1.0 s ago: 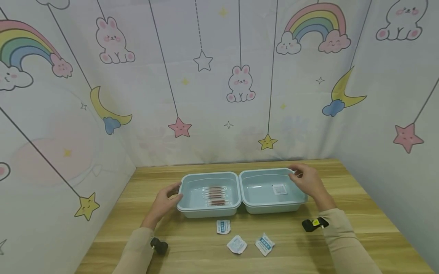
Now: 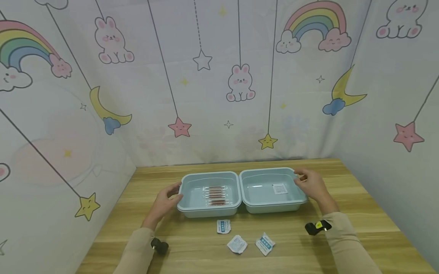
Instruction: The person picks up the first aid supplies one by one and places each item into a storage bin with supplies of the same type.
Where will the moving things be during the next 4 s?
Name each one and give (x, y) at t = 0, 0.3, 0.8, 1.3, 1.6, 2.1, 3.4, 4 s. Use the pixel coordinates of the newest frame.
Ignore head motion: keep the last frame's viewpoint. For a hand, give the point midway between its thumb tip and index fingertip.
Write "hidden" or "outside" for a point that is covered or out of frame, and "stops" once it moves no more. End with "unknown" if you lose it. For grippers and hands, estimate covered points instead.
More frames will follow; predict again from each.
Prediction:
left hand: (180, 187) (180, 187) (180, 188) (179, 188) (179, 187) (179, 187) (195, 187) (206, 196)

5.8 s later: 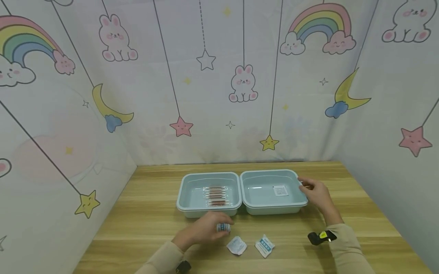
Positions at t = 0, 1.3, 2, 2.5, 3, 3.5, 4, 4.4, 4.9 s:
white alcohol wipe packet: (237, 246) (237, 246) (238, 247) (237, 250) (235, 252) (238, 243) (238, 237) (238, 235) (241, 231)
left hand: (227, 226) (233, 238) (234, 244) (232, 249) (231, 251) (234, 241) (233, 234) (234, 232) (236, 230)

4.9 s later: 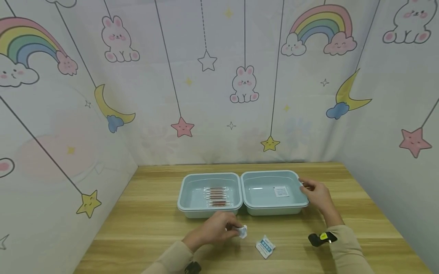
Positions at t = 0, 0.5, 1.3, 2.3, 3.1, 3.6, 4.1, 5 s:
white alcohol wipe packet: (242, 231) (244, 225) (244, 217) (248, 205) (250, 195) (251, 192) (252, 191) (262, 203)
left hand: (237, 230) (238, 224) (239, 216) (243, 205) (246, 195) (246, 192) stops

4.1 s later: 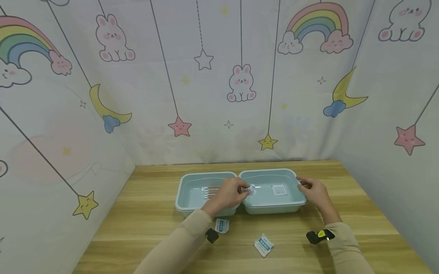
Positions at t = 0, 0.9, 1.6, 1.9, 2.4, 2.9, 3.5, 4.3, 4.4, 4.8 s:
white alcohol wipe packet: (250, 190) (260, 202) stops
left hand: (246, 189) (246, 190) (248, 195) (250, 199) (253, 212) (254, 218) (254, 219) stops

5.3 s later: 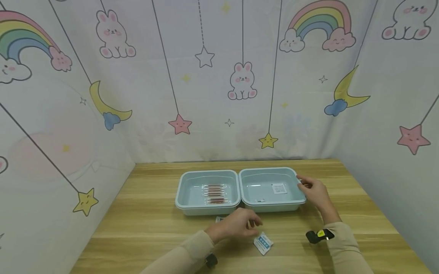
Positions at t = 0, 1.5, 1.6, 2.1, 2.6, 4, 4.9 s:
white and blue alcohol wipe packet: (263, 243) (264, 244) (264, 244) (262, 244) (262, 244) (259, 235) (261, 224)
left hand: (255, 226) (259, 236) (259, 236) (258, 238) (256, 240) (253, 235) (256, 223)

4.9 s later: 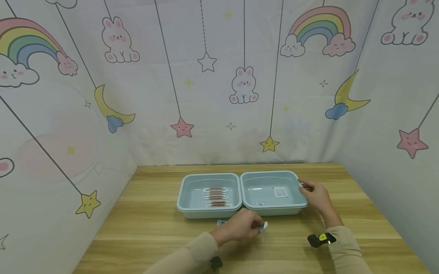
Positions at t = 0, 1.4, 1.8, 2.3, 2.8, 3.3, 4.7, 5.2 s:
white and blue alcohol wipe packet: (263, 227) (263, 211) (262, 207) (261, 203) (259, 197) (256, 200) stops
left hand: (257, 226) (257, 212) (257, 207) (257, 203) (256, 197) (253, 195) (252, 209) (243, 217)

